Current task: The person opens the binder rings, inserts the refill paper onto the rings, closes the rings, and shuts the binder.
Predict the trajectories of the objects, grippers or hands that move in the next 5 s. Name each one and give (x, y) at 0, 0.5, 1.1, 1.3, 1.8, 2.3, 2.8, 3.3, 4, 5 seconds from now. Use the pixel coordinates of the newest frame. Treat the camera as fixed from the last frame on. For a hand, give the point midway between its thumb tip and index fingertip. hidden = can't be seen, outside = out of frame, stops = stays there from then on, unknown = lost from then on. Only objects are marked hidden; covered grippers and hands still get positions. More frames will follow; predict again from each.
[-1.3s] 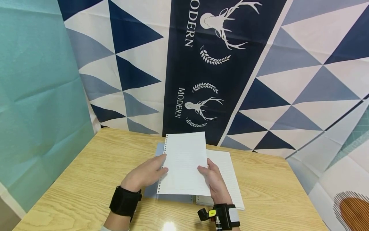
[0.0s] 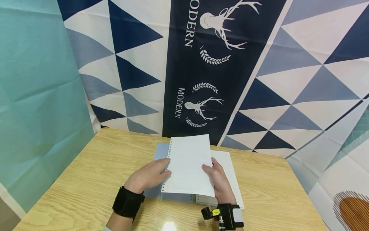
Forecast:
white hole-punched refill paper: (190, 164) (191, 164) (195, 165) (195, 164) (198, 165) (201, 165) (203, 166) (206, 170) (209, 172) (211, 168)
right hand: (209, 160) (210, 159) (214, 160) (215, 160) (218, 161) (224, 162) (226, 163) (228, 164) (232, 170) (235, 168)

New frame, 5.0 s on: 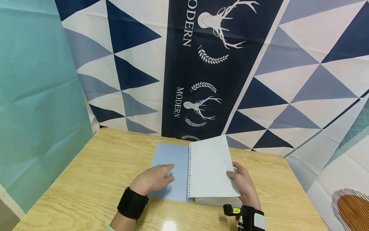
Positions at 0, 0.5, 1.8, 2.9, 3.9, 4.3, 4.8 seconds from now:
white hole-punched refill paper: (210, 167) (211, 168) (212, 168) (215, 169) (216, 166) (219, 165) (226, 163)
right hand: (234, 167) (234, 167) (235, 167) (239, 167) (241, 166) (245, 165) (251, 166)

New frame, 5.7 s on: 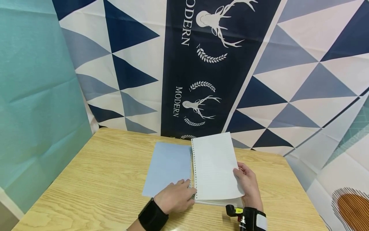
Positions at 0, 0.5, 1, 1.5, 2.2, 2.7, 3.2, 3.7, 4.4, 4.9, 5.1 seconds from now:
left hand: (202, 198) (202, 200) (201, 201) (202, 199) (202, 199) (202, 199) (202, 199) (202, 198) (204, 166) (205, 163) (205, 162)
right hand: (240, 166) (240, 166) (240, 167) (238, 169) (238, 170) (238, 170) (239, 166) (240, 166) (237, 173) stops

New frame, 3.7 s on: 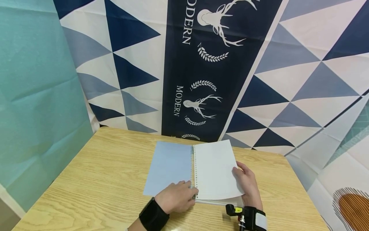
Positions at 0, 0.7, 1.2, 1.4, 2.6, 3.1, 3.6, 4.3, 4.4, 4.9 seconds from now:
left hand: (202, 198) (204, 165) (205, 162) (206, 162) (207, 159) (206, 166) (204, 177) (200, 189) (199, 191) (197, 187)
right hand: (241, 166) (238, 173) (239, 173) (238, 173) (240, 174) (245, 174) (230, 170) (203, 185) (203, 185) (202, 182)

